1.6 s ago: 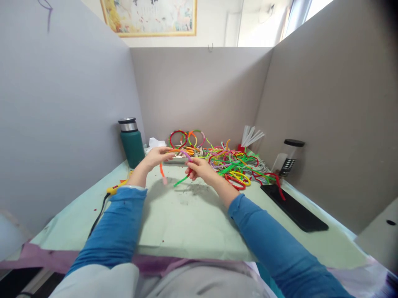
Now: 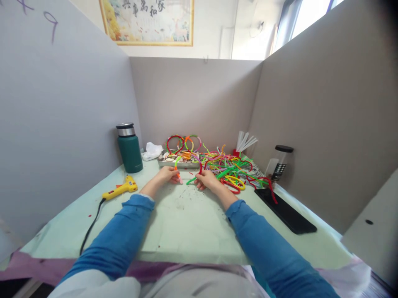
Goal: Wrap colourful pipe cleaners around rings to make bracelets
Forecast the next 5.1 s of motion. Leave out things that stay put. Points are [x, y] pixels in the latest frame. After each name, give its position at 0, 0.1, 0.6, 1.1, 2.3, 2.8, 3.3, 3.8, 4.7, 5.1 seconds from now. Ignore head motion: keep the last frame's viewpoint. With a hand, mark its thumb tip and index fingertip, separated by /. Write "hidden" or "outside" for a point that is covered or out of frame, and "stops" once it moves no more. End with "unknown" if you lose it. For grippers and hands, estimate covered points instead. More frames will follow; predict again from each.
multicoloured pipe-cleaner-wrapped ring: [188, 164] [189, 163] [188, 163] [176, 147] stops
left hand: [183, 172]/[180, 174] [183, 172]/[180, 175] [181, 170]/[178, 173] [175, 145]/[171, 149] [202, 186]/[200, 187] stops
right hand: [195, 176]/[196, 177] [195, 176]/[196, 178] [195, 176]/[195, 177] [195, 179]/[192, 179] [225, 172]/[223, 173] [219, 176]/[219, 176] [216, 175]/[217, 176] [232, 170]/[239, 170] [250, 173]/[247, 173] [251, 169]/[248, 169]

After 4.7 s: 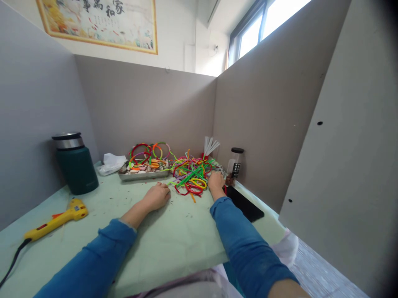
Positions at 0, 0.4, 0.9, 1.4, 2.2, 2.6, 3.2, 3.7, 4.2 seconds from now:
thin bare grey ring: hidden [220, 171] [212, 168] [213, 166] [214, 168] [198, 166] [158, 180] [161, 191] [164, 202]
left hand: [171, 195]/[170, 196] [171, 195]/[170, 197] [170, 195]/[169, 198] [170, 195]/[168, 197] [170, 195]/[168, 197] [171, 192]/[170, 195] [149, 170]/[153, 171] [157, 175]/[157, 177] [167, 192]/[165, 194]
right hand: [215, 175]/[213, 175] [215, 171]/[214, 171] [209, 167]/[208, 167] [213, 165]/[213, 164] [210, 160]/[209, 159] [199, 160]/[196, 157] [165, 187]/[168, 186] [184, 175]/[182, 166] [180, 186]/[176, 185]

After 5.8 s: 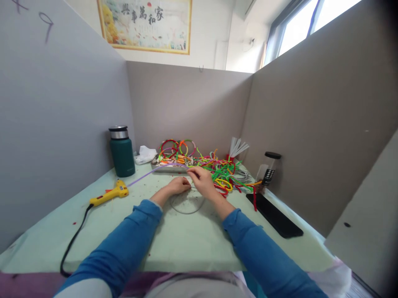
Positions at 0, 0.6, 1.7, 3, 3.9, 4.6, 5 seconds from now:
thin bare grey ring: [187, 199] [189, 201] [190, 206] stops
light purple pipe cleaner: [157, 169] [195, 150] [194, 158] [173, 150] [188, 157] [196, 152] [194, 154]
left hand: [190, 187]/[189, 189] [193, 185]/[193, 187] [200, 188]/[195, 193] [199, 185]/[194, 190] [199, 183]/[198, 187] [201, 187]/[200, 190] [200, 190]/[201, 189]
right hand: [191, 173]/[187, 173] [199, 173]/[200, 171] [196, 176]/[196, 178] [193, 175]/[195, 179] [198, 173]/[200, 177] [199, 177]/[201, 179] [199, 177]/[201, 180]

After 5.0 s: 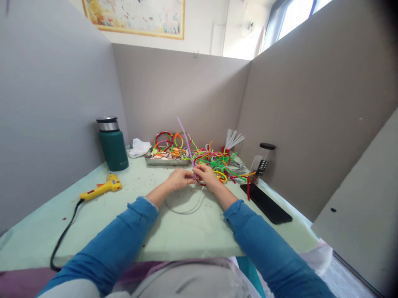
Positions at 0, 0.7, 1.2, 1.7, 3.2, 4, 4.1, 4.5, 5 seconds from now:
thin bare grey ring: [185, 198] [183, 198] [183, 195] [183, 190] [188, 186] [187, 190] [188, 188] stops
light purple pipe cleaner: [188, 146] [190, 154] [190, 159] [192, 164] [202, 154] [218, 146] [227, 146] [222, 148] [225, 146]
left hand: [195, 182]/[196, 181] [195, 179]/[192, 181] [195, 173]/[194, 175] [193, 167]/[193, 166] [192, 168]/[194, 169] [190, 165]/[191, 164] stops
right hand: [193, 169]/[195, 172] [194, 170]/[191, 165] [194, 168]/[192, 171] stops

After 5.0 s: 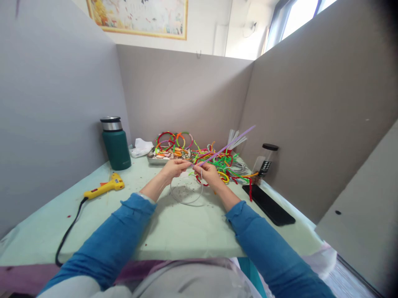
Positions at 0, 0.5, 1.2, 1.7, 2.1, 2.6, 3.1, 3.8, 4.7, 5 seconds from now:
light purple pipe cleaner: [226, 147] [222, 147] [208, 130] [205, 140] [210, 131] [208, 132] [212, 133] stops

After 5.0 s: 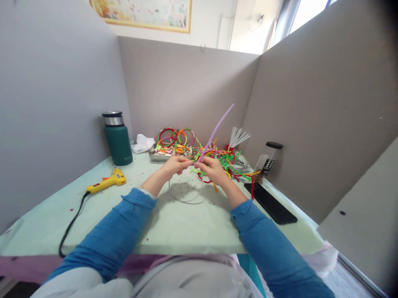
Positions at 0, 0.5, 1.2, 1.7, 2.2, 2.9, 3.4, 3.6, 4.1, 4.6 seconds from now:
light purple pipe cleaner: [214, 132] [214, 132] [215, 130] [224, 124] [233, 130] [227, 131] [212, 124] [196, 121] [186, 116] [183, 116]

